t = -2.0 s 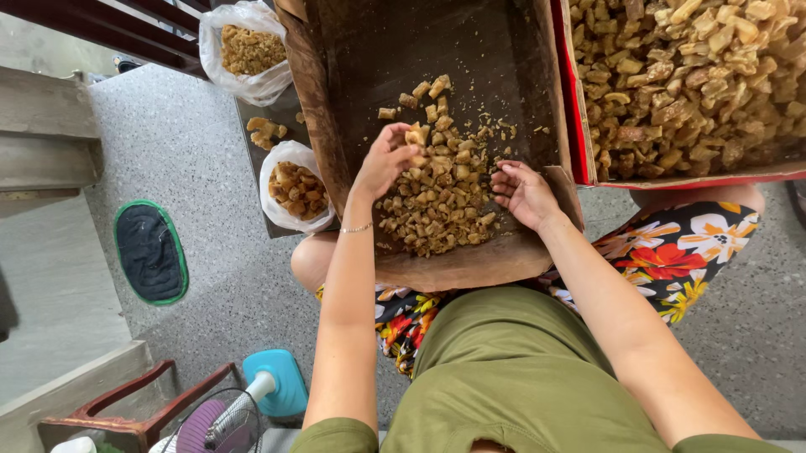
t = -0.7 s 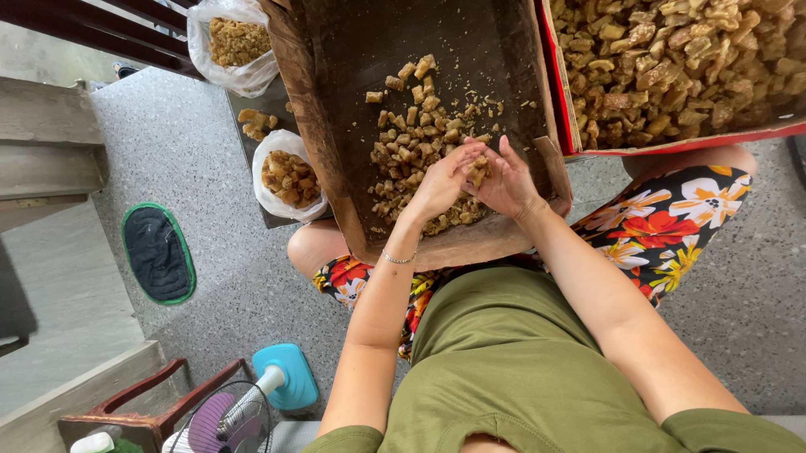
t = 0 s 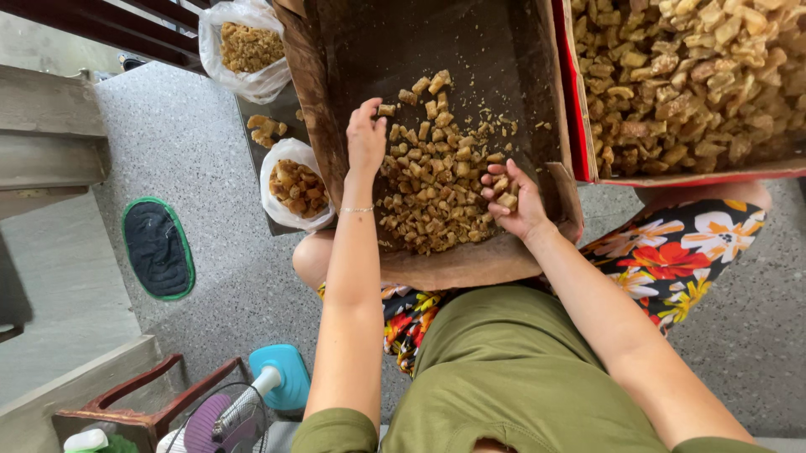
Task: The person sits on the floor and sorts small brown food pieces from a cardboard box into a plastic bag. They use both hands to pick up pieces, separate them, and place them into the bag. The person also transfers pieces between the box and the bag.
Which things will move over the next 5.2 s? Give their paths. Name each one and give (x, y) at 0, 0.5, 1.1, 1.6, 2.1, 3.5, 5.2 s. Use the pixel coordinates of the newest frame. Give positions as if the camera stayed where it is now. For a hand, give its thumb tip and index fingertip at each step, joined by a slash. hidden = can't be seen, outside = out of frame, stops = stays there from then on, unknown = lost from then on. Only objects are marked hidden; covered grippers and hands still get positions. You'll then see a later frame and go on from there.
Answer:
left hand: (382, 119)/(377, 101) (407, 104)/(399, 88) (433, 142)/(441, 124) (443, 90)/(439, 68) (421, 105)/(424, 102) (426, 115)/(442, 117) (447, 221)/(433, 185)
right hand: (513, 163)/(495, 170) (518, 157)/(487, 160) (521, 156)/(495, 160) (527, 157)/(497, 166) (521, 157)/(496, 160) (517, 158)/(485, 159) (751, 14)/(760, 15)

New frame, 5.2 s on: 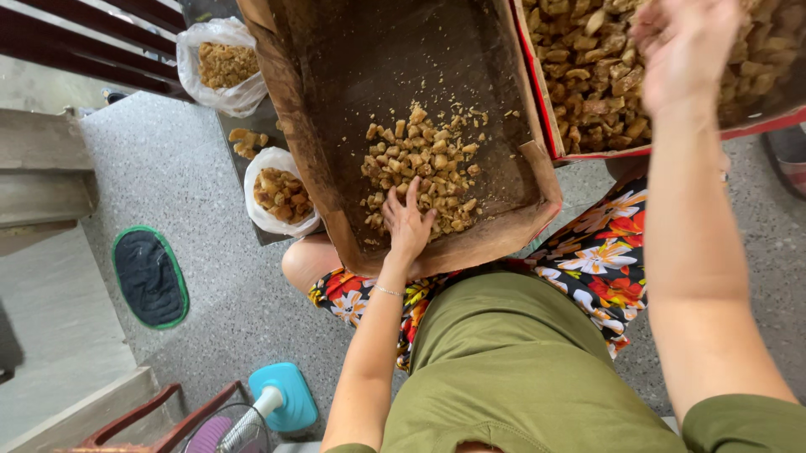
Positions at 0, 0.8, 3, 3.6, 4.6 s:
left hand: (434, 212)/(417, 177) (402, 171)/(400, 147) outside (589, 100)/(608, 42) (589, 94)/(605, 67)
right hand: outside (477, 179)/(470, 169) unknown

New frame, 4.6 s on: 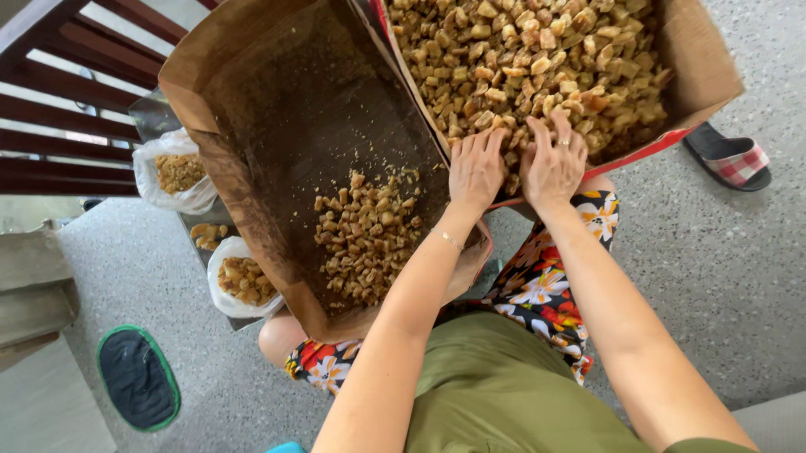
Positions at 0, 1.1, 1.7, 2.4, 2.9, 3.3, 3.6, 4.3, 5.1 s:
handful of brown food pieces: hidden hidden hidden hidden (415, 233) (436, 235) (429, 237) (407, 238) (418, 235)
left hand: (497, 153)/(503, 130) (331, 213)/(327, 203) (361, 237)/(348, 217) (360, 230)/(365, 221) (332, 228)/(327, 214) (359, 216)/(351, 196) (356, 215)/(348, 200) (394, 238)/(397, 234) (403, 233)/(403, 226)
right hand: (540, 145)/(545, 115) (531, 137)/(542, 109) (464, 183)/(456, 175) (403, 228)/(398, 226) (411, 211)/(398, 219) (432, 212)/(429, 223) (429, 215)/(421, 220) (416, 222)/(401, 222) (419, 218)/(410, 227)

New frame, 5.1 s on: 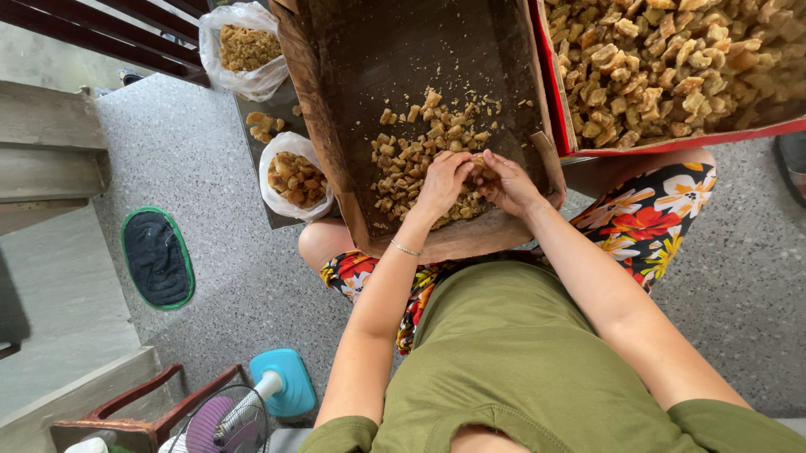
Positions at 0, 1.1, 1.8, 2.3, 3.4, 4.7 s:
handful of brown food pieces: (482, 170) (490, 176) (487, 172) (495, 167) (490, 171) (508, 159)
left hand: (468, 164)/(468, 157) (386, 156)/(376, 136) (420, 160)/(421, 140) (426, 147)/(419, 125) (465, 157)/(474, 141) (451, 155)/(454, 134)
right hand: (490, 152)/(476, 160) (503, 145)/(484, 159) (511, 141)/(475, 149) (513, 139)/(489, 148) (512, 139)/(476, 147) (530, 134)/(505, 135)

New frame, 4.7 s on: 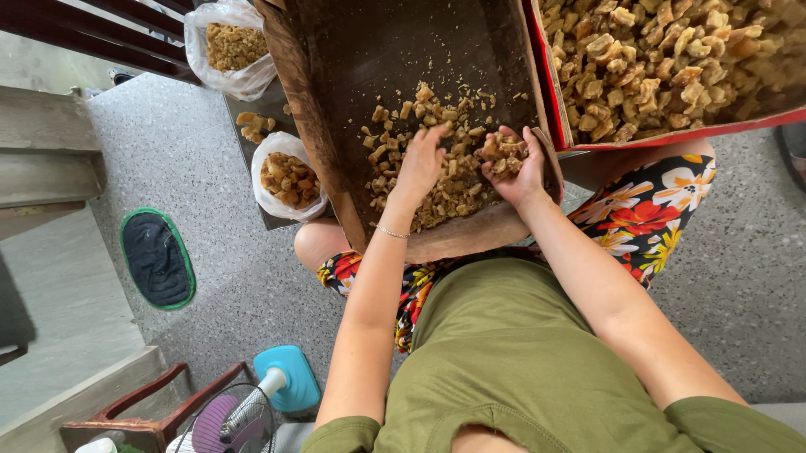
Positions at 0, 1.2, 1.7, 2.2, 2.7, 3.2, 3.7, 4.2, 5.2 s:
handful of brown food pieces: (504, 154) (488, 161) (505, 132) hidden hidden hidden hidden hidden hidden
handful of brown food pieces: hidden hidden hidden hidden hidden (408, 126) (497, 164) (503, 154) (502, 153)
left hand: (446, 151)/(449, 129) (466, 149)/(477, 127) (429, 188)/(404, 155) (415, 157)/(402, 136) (420, 122)/(417, 95) (408, 126)/(410, 113) (418, 116)/(417, 99) (422, 122)/(420, 114) (432, 140)/(449, 123)
right hand: (526, 127)/(500, 129) (508, 130)/(482, 134) (531, 95)/(503, 106) outside (501, 135)/(493, 131) (504, 128)/(491, 129) (500, 128)/(482, 133) (525, 120)/(488, 128) (519, 119)/(491, 127)

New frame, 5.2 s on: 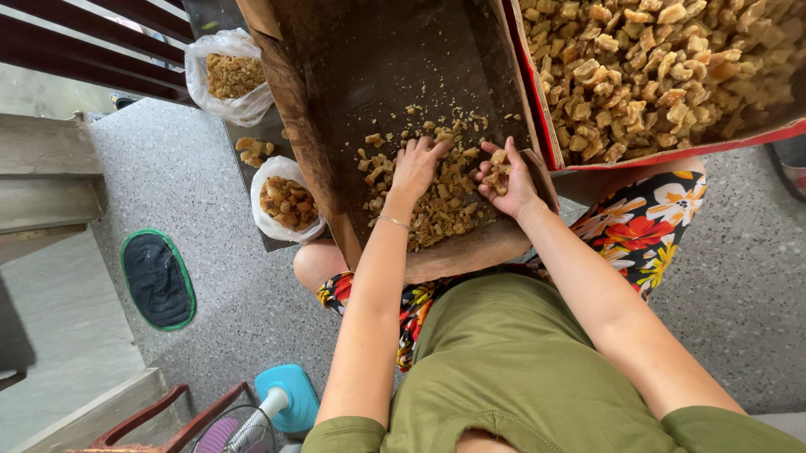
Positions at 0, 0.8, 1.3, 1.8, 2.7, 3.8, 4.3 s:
left hand: (427, 159)/(443, 143) (456, 155)/(462, 151) (478, 156)/(484, 147) (462, 154)/(469, 138) (475, 179)/(473, 161) (438, 164)/(435, 155) (448, 162)/(448, 148)

